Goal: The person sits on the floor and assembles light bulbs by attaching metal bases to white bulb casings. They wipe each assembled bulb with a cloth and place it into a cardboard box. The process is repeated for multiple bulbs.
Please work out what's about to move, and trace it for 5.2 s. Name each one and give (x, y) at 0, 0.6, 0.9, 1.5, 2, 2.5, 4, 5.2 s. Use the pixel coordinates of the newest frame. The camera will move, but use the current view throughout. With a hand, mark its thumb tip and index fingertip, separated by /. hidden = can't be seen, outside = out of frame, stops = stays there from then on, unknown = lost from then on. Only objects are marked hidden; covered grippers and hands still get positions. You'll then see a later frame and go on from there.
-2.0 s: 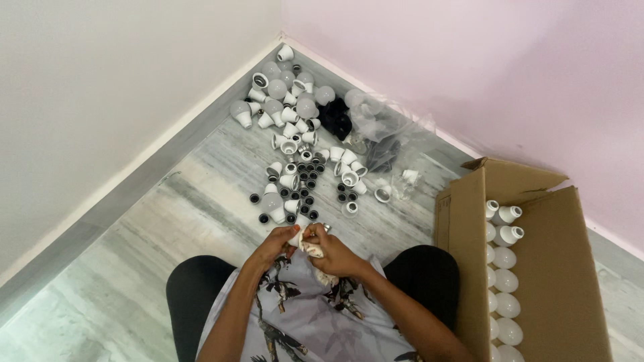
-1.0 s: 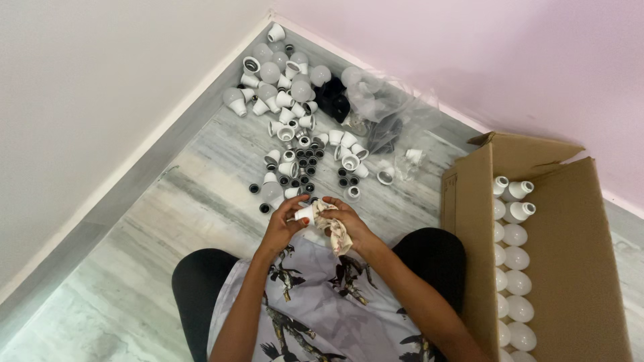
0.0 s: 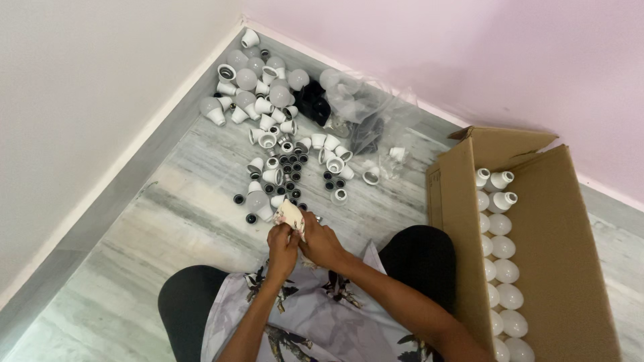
cream floral cloth: (291, 216) (289, 217) (310, 231) (310, 235) (311, 227) (317, 235) (321, 240) (311, 222)
white bulb casing: (287, 227) (283, 223) hidden hidden hidden hidden hidden (301, 226)
left hand: (296, 232)/(296, 231) (289, 231)/(294, 230) (294, 230)/(299, 226) (303, 234)/(306, 235) (311, 238)/(314, 228) (311, 244)/(315, 234) (327, 255)/(314, 232) (307, 228)/(303, 211)
right hand: (298, 242)/(298, 208) (301, 242)/(301, 208) (306, 233)/(298, 200) (304, 239)/(294, 207) (308, 212)/(307, 218) (311, 213)/(302, 216) (310, 214)/(303, 220) (314, 210)/(307, 214)

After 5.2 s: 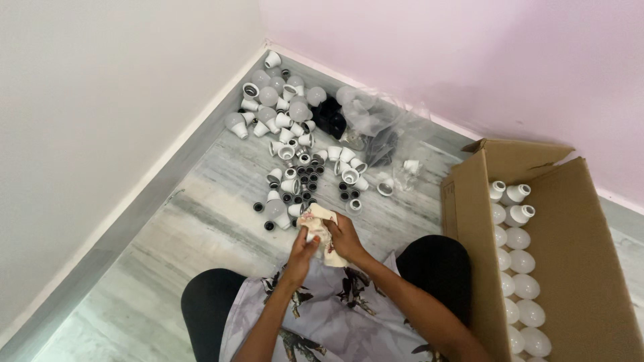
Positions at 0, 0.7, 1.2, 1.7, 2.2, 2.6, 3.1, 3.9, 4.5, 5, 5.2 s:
cream floral cloth: (322, 231) (361, 186) (337, 209) (326, 249) (327, 246) (305, 256) (306, 252) (308, 248) (302, 249) (303, 260) (303, 270)
white bulb casing: (313, 235) (293, 229) (304, 224) (305, 231) (305, 229) (302, 246) (299, 243) (300, 240) (296, 239) (290, 225) (310, 239)
left hand: (319, 237)/(314, 221) (291, 234)/(294, 215) (294, 225)/(300, 214) (306, 232)/(311, 221) (310, 227)/(314, 215) (303, 229)/(308, 234) (296, 230)/(302, 241) (298, 229)/(302, 231) (295, 219)/(304, 233) (281, 218)/(298, 228) (303, 227)/(314, 232)
right hand: (326, 220)/(319, 224) (357, 198)/(358, 185) (339, 213)/(339, 196) (318, 252)/(312, 241) (319, 244)/(313, 233) (312, 265)/(302, 257) (317, 255)/(308, 247) (314, 256)/(302, 244) (316, 259)/(301, 243) (300, 248)/(300, 237) (307, 245)/(305, 223)

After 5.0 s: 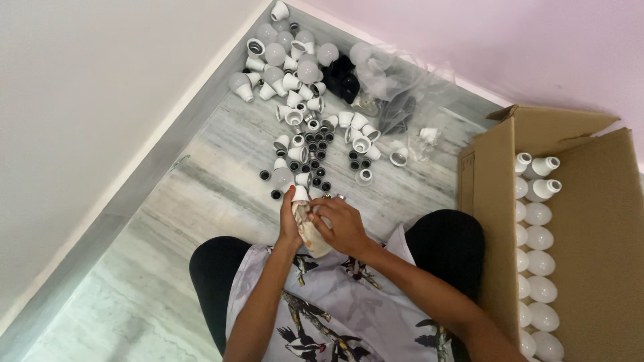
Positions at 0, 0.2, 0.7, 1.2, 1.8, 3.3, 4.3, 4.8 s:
cream floral cloth: (312, 231) (311, 240) (313, 233) (314, 247) (317, 251) (312, 206) (389, 171) (367, 171)
white bulb casing: (300, 195) (319, 211) (409, 132) (534, 188) (519, 190) (528, 187) stops
left hand: (290, 188)/(307, 198) (313, 198)/(323, 204) (307, 190)/(321, 200) (335, 221)/(327, 217) (341, 231)/(332, 228) (292, 199)/(299, 190) (291, 191)/(285, 180) (331, 206)/(322, 195)
right hand: (310, 219)/(309, 208) (317, 216)/(315, 194) (404, 147)/(404, 128) (531, 195)/(540, 180) (518, 195)/(524, 182) (316, 221)/(318, 198) (403, 160)/(400, 154) (375, 165)/(373, 159)

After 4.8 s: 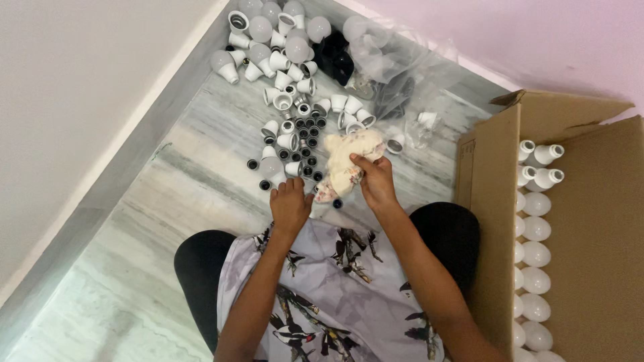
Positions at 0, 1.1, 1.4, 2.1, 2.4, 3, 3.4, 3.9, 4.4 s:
cream floral cloth: (347, 161) (344, 176) (333, 170) (300, 218) (327, 224) (321, 206) (307, 202) (312, 212) (328, 208)
white bulb casing: (307, 186) (286, 174) (296, 176) (300, 189) (302, 195) (299, 184) (297, 197) (296, 194) (303, 190)
left hand: (312, 196)/(302, 186) (287, 189)/(278, 178) (296, 184)/(291, 168) (300, 194)/(304, 198) (299, 188)/(306, 185) (301, 190)/(306, 175) (296, 182)/(294, 204) (292, 189)/(293, 196) (304, 197)/(305, 182)
right hand: (355, 155)/(354, 148) (355, 159)/(351, 154) (336, 172)/(331, 168) (312, 231)/(302, 225) (318, 227)/(312, 214) (321, 203)/(310, 188) (319, 214)/(307, 210) (317, 217)/(307, 210) (317, 204)/(316, 191)

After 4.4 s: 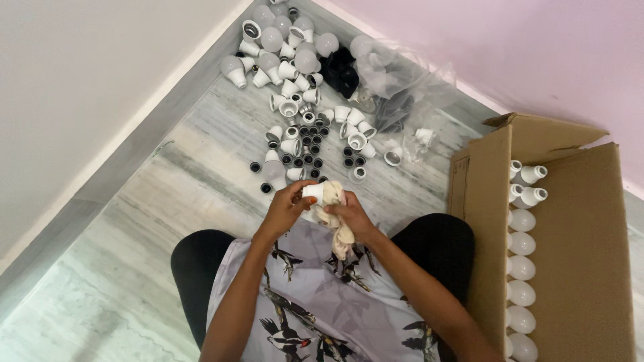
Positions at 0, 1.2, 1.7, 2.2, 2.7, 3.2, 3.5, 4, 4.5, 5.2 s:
cream floral cloth: (335, 213) (342, 213) (340, 209) (329, 205) (351, 167) (313, 208) (311, 203) (323, 209) (301, 183) (307, 194)
left hand: (313, 200)/(314, 186) (319, 197)/(319, 181) (321, 201)/(320, 180) (306, 196)/(311, 187) (300, 188)/(304, 190) (307, 207)/(312, 204) (310, 208)/(316, 205) (312, 201)/(316, 205) (305, 197)/(313, 201) (302, 186)/(320, 188)
right hand: (325, 208)/(324, 196) (332, 189)/(328, 188) (329, 192)/(324, 192) (318, 200)/(320, 201) (347, 181)/(347, 168) (319, 214)/(319, 185) (322, 213)/(324, 178) (322, 204)/(316, 177) (313, 212)/(315, 179) (321, 209)/(315, 189)

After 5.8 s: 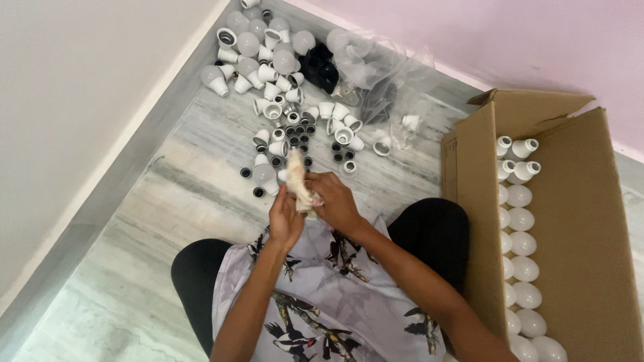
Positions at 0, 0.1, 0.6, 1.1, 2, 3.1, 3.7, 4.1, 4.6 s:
cream floral cloth: (299, 183) (294, 193) (321, 192) (326, 191) (335, 186) (284, 197) (329, 195) (324, 200) (318, 192)
white bulb casing: hidden hidden (307, 191) (270, 183) (302, 219) (275, 212) (269, 194) (300, 188) hidden
left hand: (281, 186)/(303, 179) (282, 189)/(299, 178) (314, 204)/(308, 183) (254, 185)/(264, 174) (316, 203)/(317, 197) (277, 190)/(279, 173) (257, 187)/(262, 189) (299, 190)/(298, 190) (312, 201)/(317, 200)
right hand: (306, 197)/(306, 184) (304, 209)/(299, 189) (322, 172)/(316, 172) (331, 173)/(324, 166) (369, 154)/(320, 147) (318, 189)/(306, 190) (316, 192)/(305, 183) (317, 195)/(309, 184) (317, 198)/(310, 189)

